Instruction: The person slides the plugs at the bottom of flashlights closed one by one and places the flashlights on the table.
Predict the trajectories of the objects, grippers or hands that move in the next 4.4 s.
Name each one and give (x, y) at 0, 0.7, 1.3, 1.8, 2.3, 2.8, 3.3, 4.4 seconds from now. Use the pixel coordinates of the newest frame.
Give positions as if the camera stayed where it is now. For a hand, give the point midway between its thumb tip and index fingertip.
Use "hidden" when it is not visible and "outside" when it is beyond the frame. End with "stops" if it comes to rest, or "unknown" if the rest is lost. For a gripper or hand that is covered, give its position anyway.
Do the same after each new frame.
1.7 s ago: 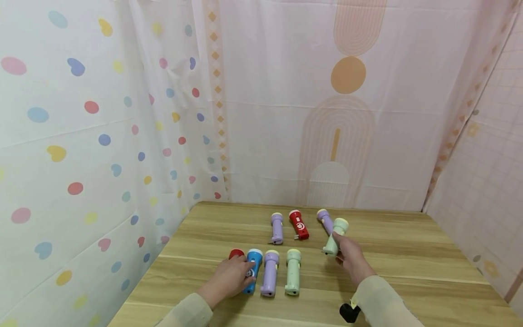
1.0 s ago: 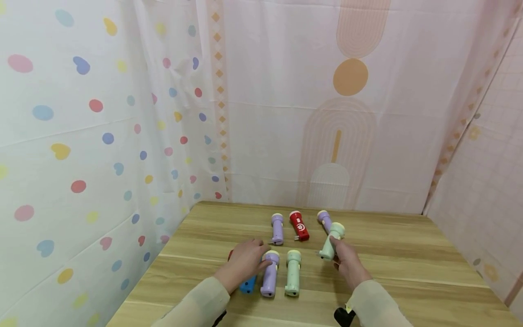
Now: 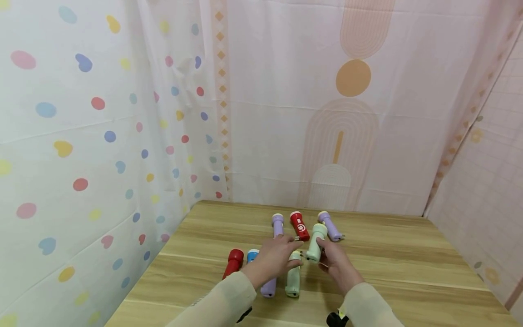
pale green flashlight: (316, 243) (314, 245) (313, 249) (310, 253) (309, 253) (309, 252) (305, 252) (311, 258)
left hand: (291, 252) (297, 252) (296, 259) (294, 261) (292, 262) (292, 263) (290, 265) (283, 263)
right hand: (304, 239) (301, 240) (299, 246) (297, 249) (296, 249) (296, 249) (293, 248) (300, 255)

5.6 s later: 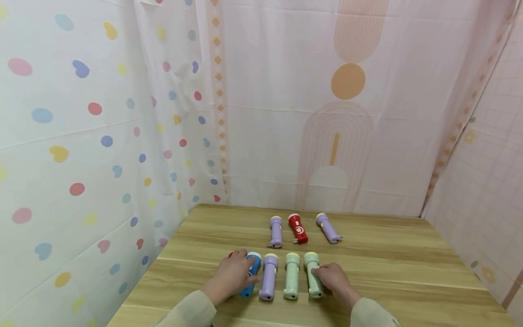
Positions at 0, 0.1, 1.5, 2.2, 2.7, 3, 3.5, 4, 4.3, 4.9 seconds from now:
right hand: (301, 272) (302, 273) (324, 256) (337, 243) (329, 235) (325, 232) (316, 227) (319, 233) stops

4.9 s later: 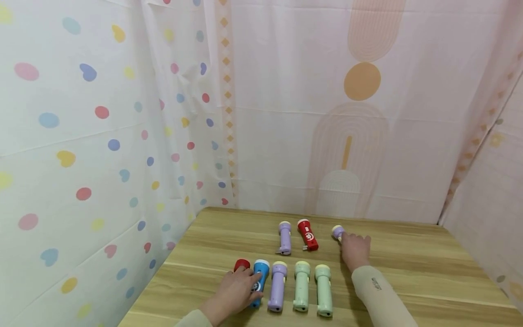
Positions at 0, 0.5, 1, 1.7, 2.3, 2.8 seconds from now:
lavender flashlight: (341, 236) (351, 234) (353, 236) (353, 244) (350, 250) hidden
left hand: (252, 284) (252, 283) (252, 283) (253, 280) (266, 271) unknown
right hand: (331, 242) (340, 239) (343, 240) (342, 242) (337, 250) unknown

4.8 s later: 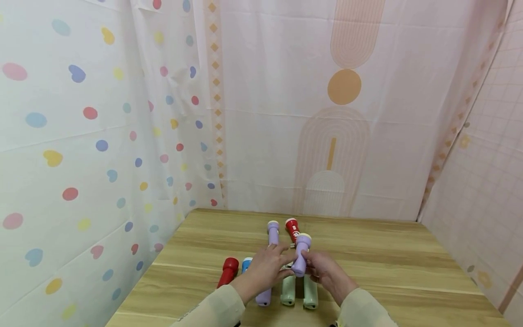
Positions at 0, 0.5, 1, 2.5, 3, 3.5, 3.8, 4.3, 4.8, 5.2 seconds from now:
lavender flashlight: (302, 254) (299, 255) (296, 256) (310, 254) (326, 260) (330, 270) (331, 275) (333, 280) stops
left hand: (285, 262) (283, 262) (282, 262) (276, 264) (267, 264) (263, 264) (259, 266) (257, 266) stops
right hand: (288, 253) (286, 253) (283, 253) (297, 252) (313, 257) (318, 268) (319, 273) (321, 278) stops

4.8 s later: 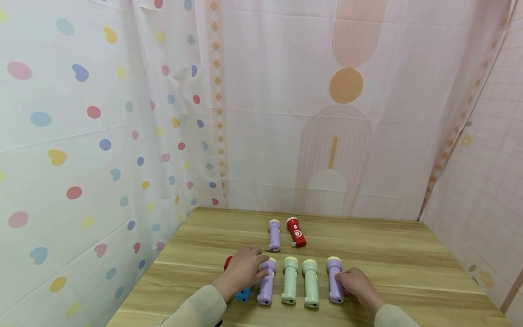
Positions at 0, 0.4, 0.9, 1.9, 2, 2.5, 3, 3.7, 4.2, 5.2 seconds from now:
red flashlight with white rim: (296, 232) (296, 232) (296, 232) (296, 232) (296, 232) (296, 232) (296, 232) (294, 230) (295, 231) (313, 230)
left hand: (257, 265) (255, 265) (250, 266) (247, 278) (247, 279) (247, 282) (245, 284) (239, 283) stops
right hand: (324, 278) (326, 276) (325, 266) (322, 237) (319, 235) (308, 230) (297, 228) (289, 235) (289, 240) (302, 239)

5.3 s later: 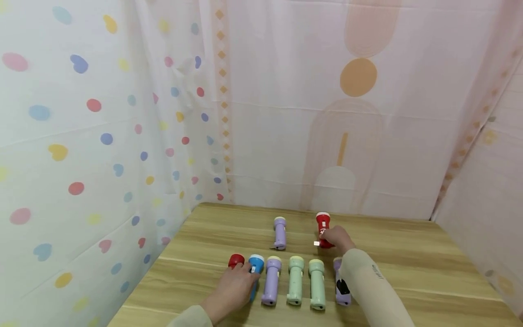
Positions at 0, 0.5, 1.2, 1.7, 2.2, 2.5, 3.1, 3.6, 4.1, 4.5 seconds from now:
red flashlight with white rim: (324, 230) (330, 228) (326, 233) (321, 236) (314, 240) (310, 242) stops
left hand: (245, 280) (248, 277) (274, 256) (283, 251) (292, 248) (293, 249) (293, 251) stops
right hand: (311, 237) (314, 233) (313, 235) (306, 239) (299, 242) (295, 243) (295, 244) stops

